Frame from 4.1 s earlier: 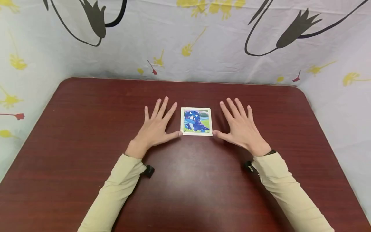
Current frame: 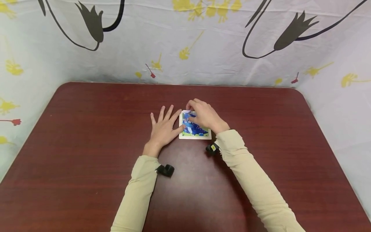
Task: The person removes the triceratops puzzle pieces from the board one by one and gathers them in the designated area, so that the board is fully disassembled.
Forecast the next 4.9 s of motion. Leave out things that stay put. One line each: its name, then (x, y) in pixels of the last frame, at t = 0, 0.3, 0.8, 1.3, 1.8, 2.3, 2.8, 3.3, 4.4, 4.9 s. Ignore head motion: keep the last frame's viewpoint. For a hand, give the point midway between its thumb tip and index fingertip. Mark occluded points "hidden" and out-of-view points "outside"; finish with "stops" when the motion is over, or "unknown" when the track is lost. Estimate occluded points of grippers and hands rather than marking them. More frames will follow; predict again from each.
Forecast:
blue and lilac corner puzzle piece: (187, 116) (200, 111) (216, 115) (213, 116) stops
right hand: (192, 114) (205, 111) (221, 114) (219, 116) (223, 110) (209, 114) (195, 119) stops

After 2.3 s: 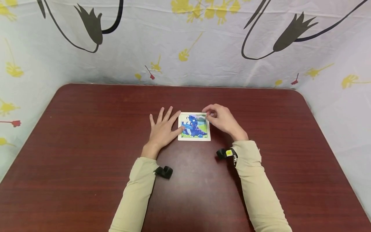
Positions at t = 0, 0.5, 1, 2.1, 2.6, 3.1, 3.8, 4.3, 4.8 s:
blue and lilac edge puzzle piece: (194, 119) (194, 119) (193, 119) (193, 118) (193, 120) (192, 121) (192, 120) (215, 112) (224, 116)
right hand: (208, 115) (194, 120) (194, 120) (196, 119) (195, 120) (198, 122) (196, 121) (221, 114) (231, 116)

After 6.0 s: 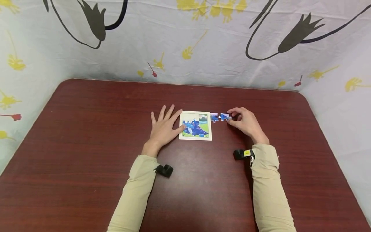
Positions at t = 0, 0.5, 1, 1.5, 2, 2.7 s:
right hand: (232, 117) (229, 114) (205, 122) (204, 121) (207, 118) (209, 117)

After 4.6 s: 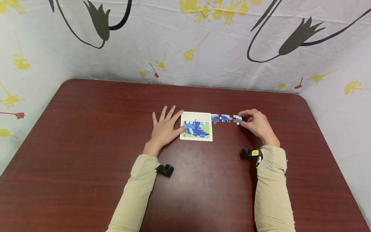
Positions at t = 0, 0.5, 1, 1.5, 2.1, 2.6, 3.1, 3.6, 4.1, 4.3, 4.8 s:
light blue edge puzzle piece: (188, 126) (188, 126) (188, 126) (188, 126) (189, 126) (189, 126) (188, 125) (204, 119) (219, 125) (218, 128) (217, 128)
right hand: (244, 119) (247, 112) (213, 116) (192, 127) (193, 127) (193, 126) (194, 123) (212, 117) (228, 124) (227, 126) (225, 127)

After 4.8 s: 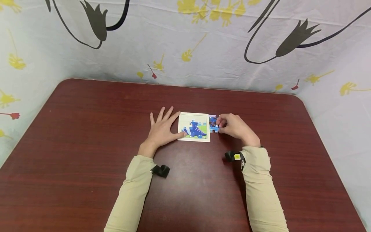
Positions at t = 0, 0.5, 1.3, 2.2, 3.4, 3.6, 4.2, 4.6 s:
dark blue puzzle piece: (194, 127) (194, 127) (194, 127) (194, 126) (195, 125) (195, 125) (212, 117) (226, 125)
right hand: (222, 128) (222, 128) (218, 125) (198, 127) (199, 127) (200, 126) (217, 119) (232, 126)

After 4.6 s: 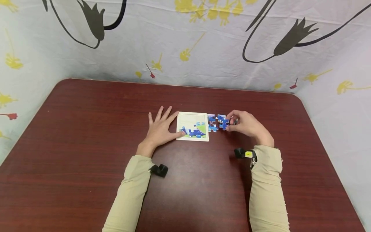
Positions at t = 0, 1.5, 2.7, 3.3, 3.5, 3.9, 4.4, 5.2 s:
right hand: (230, 125) (229, 129) (228, 129) (228, 128) (223, 124) (206, 125) stops

